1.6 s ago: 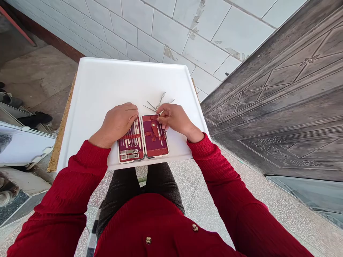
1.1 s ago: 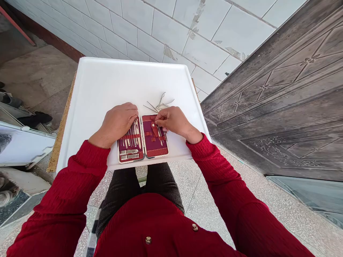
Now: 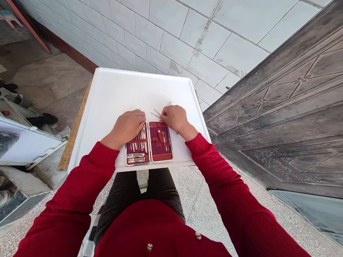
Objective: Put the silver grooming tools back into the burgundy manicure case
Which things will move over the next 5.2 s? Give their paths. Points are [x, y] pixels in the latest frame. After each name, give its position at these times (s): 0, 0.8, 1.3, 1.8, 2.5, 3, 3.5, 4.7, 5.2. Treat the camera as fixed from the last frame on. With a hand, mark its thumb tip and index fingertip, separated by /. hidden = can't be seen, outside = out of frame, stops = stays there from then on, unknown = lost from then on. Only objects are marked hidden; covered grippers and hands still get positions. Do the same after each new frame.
silver tweezers: [157, 114] [164, 109] [163, 118] [163, 120] [166, 129] [166, 132] [167, 134] hidden hidden
right hand: [164, 115]/[163, 119] [163, 112]/[163, 107] [161, 120]/[160, 110] [163, 121]/[157, 111] [163, 124]/[162, 124] [164, 127]/[163, 127] [166, 128]/[163, 129] [180, 112]/[178, 114] [175, 116]/[172, 117]

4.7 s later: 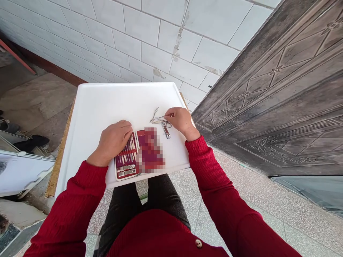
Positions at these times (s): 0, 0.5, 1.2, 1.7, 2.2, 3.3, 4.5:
silver cuticle nipper: [155, 117] [155, 117] [155, 117] [155, 117] [155, 117] [136, 123] [147, 122]
left hand: [130, 130]/[132, 133] [130, 131]/[133, 134] [130, 131]/[133, 134] [130, 132]/[134, 134] [130, 132]/[134, 135] [129, 121]/[131, 124] [148, 139]/[146, 138]
right hand: [167, 118]/[166, 120] [163, 122]/[161, 124] [163, 122]/[161, 124] [162, 122]/[161, 126] [167, 116]/[163, 116] [148, 123]/[147, 127] [155, 114]/[156, 119]

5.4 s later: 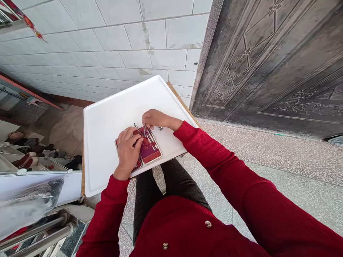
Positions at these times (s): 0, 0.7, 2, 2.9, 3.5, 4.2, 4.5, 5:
silver cuticle nipper: [145, 131] [146, 134] [146, 139] stops
small silver scissors: hidden hidden [150, 118] [150, 119] [150, 119] [147, 122] [145, 128] [141, 130]
left hand: [142, 137]/[143, 139] [141, 136]/[144, 138] [133, 135]/[137, 135] [137, 134]/[137, 133] stops
right hand: [146, 123]/[146, 127] [145, 125]/[144, 130] [155, 115]/[153, 116] [154, 118]/[155, 119] [154, 122]/[151, 119] [150, 122]/[150, 120] [151, 127]/[151, 127] [147, 130]/[146, 130]

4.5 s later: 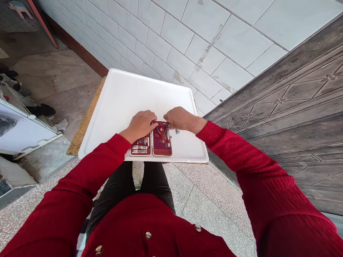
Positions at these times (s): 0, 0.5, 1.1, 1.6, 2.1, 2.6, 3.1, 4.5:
small silver scissors: [163, 122] [159, 122] [160, 122] [159, 121] [159, 119] [176, 118] [175, 118] [176, 113]
right hand: [171, 124]/[169, 124] [167, 125]/[164, 124] [166, 124]/[164, 125] [163, 123]/[163, 124] [160, 122]/[158, 120] [181, 120]/[178, 120] [179, 117]/[177, 117] [178, 115]/[177, 114]

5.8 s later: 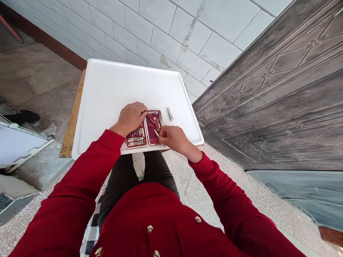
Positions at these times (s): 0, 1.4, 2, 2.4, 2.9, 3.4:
silver nail clipper: [170, 114] [170, 114] [170, 111] [168, 111] [154, 128] [149, 122]
right hand: [161, 139]/[161, 139] [159, 137]/[156, 135] [171, 115]/[172, 117] [169, 115]/[171, 115] [157, 137]/[157, 134] [153, 127]/[152, 127]

